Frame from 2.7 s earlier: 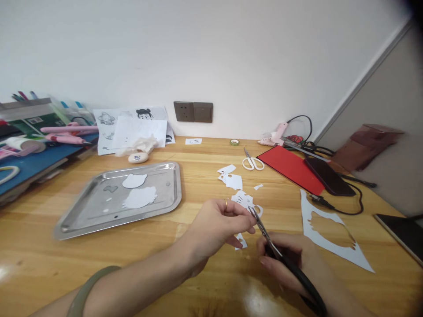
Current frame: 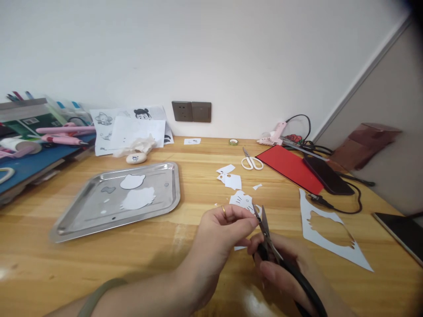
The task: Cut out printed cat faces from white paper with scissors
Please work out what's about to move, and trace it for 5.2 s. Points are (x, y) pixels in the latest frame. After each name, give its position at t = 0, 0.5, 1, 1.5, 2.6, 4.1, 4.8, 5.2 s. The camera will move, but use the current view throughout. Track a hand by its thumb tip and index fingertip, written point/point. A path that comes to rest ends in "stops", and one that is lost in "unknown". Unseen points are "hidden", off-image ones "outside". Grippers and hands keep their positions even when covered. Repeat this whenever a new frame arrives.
black-handled scissors: (276, 255) (274, 257) (273, 256) (272, 255) (272, 254) (276, 250) (296, 245) (294, 244)
tiny black paper eye cutout: (259, 219) (258, 220) (257, 219) (256, 219) (255, 219) (254, 218) (265, 239) (265, 239)
left hand: (258, 221)/(257, 226) (261, 226)/(258, 228) (260, 221)/(255, 224) (257, 220)/(254, 224) (255, 219)/(254, 223) (253, 216)/(251, 222) (264, 241)/(264, 244) (264, 237)/(263, 240)
right hand: (256, 263)/(252, 257) (253, 259)/(248, 256) (253, 257)/(248, 258) (254, 257)/(249, 260) (254, 256)/(247, 260) (254, 250)/(254, 256) (267, 235)/(268, 225) (267, 234)/(265, 225)

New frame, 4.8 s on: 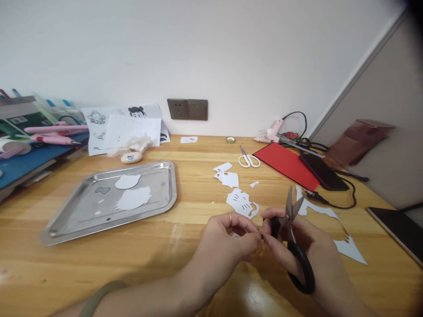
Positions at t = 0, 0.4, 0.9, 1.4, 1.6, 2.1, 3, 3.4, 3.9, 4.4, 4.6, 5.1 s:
black-handled scissors: (292, 241) (290, 241) (288, 239) (287, 236) (286, 238) (287, 243) (287, 241) (288, 239) (277, 250) (273, 250) stops
tiny black paper eye cutout: (262, 236) (262, 236) (261, 235) (261, 235) (260, 234) (261, 240) (261, 236) (261, 237) (253, 214) stops
left hand: (260, 238)/(260, 241) (260, 234)/(259, 237) (261, 234)/(259, 238) (262, 239)/(259, 240) (262, 239)/(259, 240) (262, 244)/(259, 243) (262, 239)/(259, 239) (263, 237)/(263, 241) (250, 216)/(252, 220) (252, 217)/(254, 221) (256, 220)/(254, 222) (253, 220)/(251, 223)
right hand: (263, 232)/(264, 222) (263, 231)/(261, 222) (264, 232)/(262, 220) (265, 230)/(262, 219) (264, 232)/(260, 222) (264, 235)/(260, 221) (263, 235)/(259, 221) (261, 233)/(259, 220) (258, 258)/(249, 249) (252, 260)/(249, 254) stops

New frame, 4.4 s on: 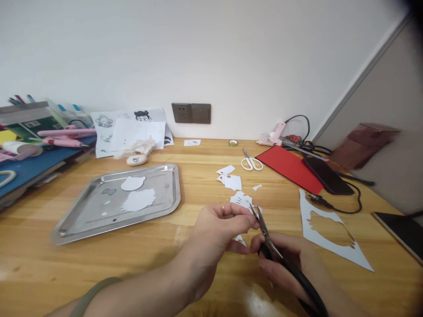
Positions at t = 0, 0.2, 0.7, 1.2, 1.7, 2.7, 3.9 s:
left hand: (256, 220)/(257, 225) (260, 223)/(258, 225) (257, 223)/(254, 226) (255, 219)/(253, 222) (257, 230)/(255, 229) (254, 226)/(251, 229) (256, 223)/(253, 226)
right hand: (256, 263)/(253, 258) (256, 261)/(252, 256) (255, 263)/(251, 257) (255, 263)/(253, 257) (254, 258)/(250, 257) (256, 265)/(252, 263) (258, 267)/(260, 268)

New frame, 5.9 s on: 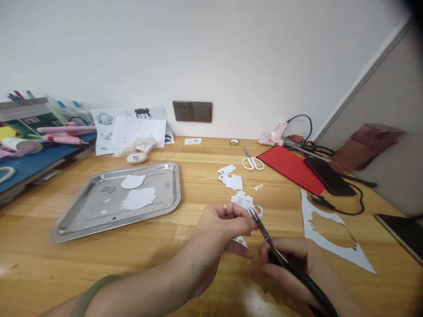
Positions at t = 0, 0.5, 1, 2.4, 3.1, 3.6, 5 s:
black-handled scissors: (280, 256) (279, 255) (288, 247) (291, 246) (291, 247) (292, 248) (279, 254)
tiny black paper eye cutout: (256, 221) (256, 220) (256, 220) (266, 240) (267, 240) (267, 240) (259, 219)
left hand: (259, 225)/(258, 228) (257, 222)/(258, 225) (258, 226)/(257, 225) (269, 240)/(267, 244) (269, 243)/(266, 242) (269, 241)/(267, 245) (260, 222)/(260, 225)
right hand: (261, 266)/(271, 274) (260, 264)/(270, 274) (262, 243)/(265, 249) (265, 237)/(269, 250) (266, 243)/(272, 252) (264, 243)/(272, 252) (257, 262)/(255, 261)

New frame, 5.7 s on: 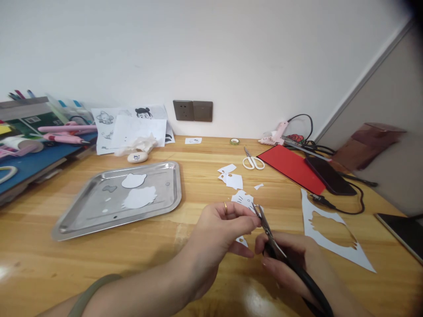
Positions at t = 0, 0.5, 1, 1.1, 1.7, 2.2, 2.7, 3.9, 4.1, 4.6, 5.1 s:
black-handled scissors: (280, 252) (280, 252) (280, 253) (280, 252) (279, 252) (279, 253) (281, 252) (270, 246) (269, 246) (270, 246) (285, 235)
tiny black paper eye cutout: (260, 219) (260, 219) (260, 219) (259, 219) (258, 218) (257, 218) (256, 219) (106, 218) (108, 217) (114, 211) (113, 212)
left hand: (261, 220)/(261, 224) (261, 221)/(261, 224) (261, 222)/(261, 226) (262, 222)/(260, 226) (259, 222)/(257, 227) (260, 221)/(258, 225) (260, 221)/(258, 223) (109, 214)/(100, 217) (108, 208)/(101, 215) (115, 206)/(114, 209) (186, 219)/(191, 221)
right hand: (259, 260)/(256, 260) (260, 261)/(270, 266) (262, 260)/(268, 266) (260, 259)/(267, 267) (263, 263)/(271, 269) (261, 261)/(268, 267) (261, 256)/(267, 266) (251, 251)/(255, 258) (249, 253)/(255, 258) (250, 251)/(253, 256) (263, 230)/(263, 239)

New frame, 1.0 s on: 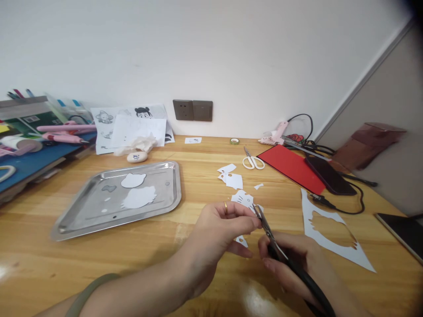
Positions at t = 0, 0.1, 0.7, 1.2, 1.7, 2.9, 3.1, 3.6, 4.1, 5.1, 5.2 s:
black-handled scissors: (280, 253) (280, 253) (280, 253) (279, 253) (282, 252) (270, 246) (269, 246) (270, 246) (285, 235) (296, 221) (295, 220)
tiny black paper eye cutout: (260, 219) (260, 219) (258, 218) (257, 218) (257, 219) (105, 218) (107, 216) (114, 211) stops
left hand: (261, 222)/(261, 226) (262, 222)/(260, 226) (259, 222)/(257, 227) (260, 221)/(258, 225) (260, 221)/(258, 223) (108, 213)/(99, 217) (108, 207)/(100, 214) (114, 206)/(114, 209) (186, 219)/(190, 221) (246, 215)/(239, 196) (244, 211)/(240, 197)
right hand: (262, 260)/(268, 266) (261, 260)/(267, 267) (263, 264)/(271, 269) (261, 262)/(268, 267) (261, 256)/(267, 266) (251, 251)/(255, 258) (249, 253)/(255, 258) (250, 251)/(253, 256) (263, 230)/(263, 239) (277, 214)/(278, 228) (276, 214)/(276, 223)

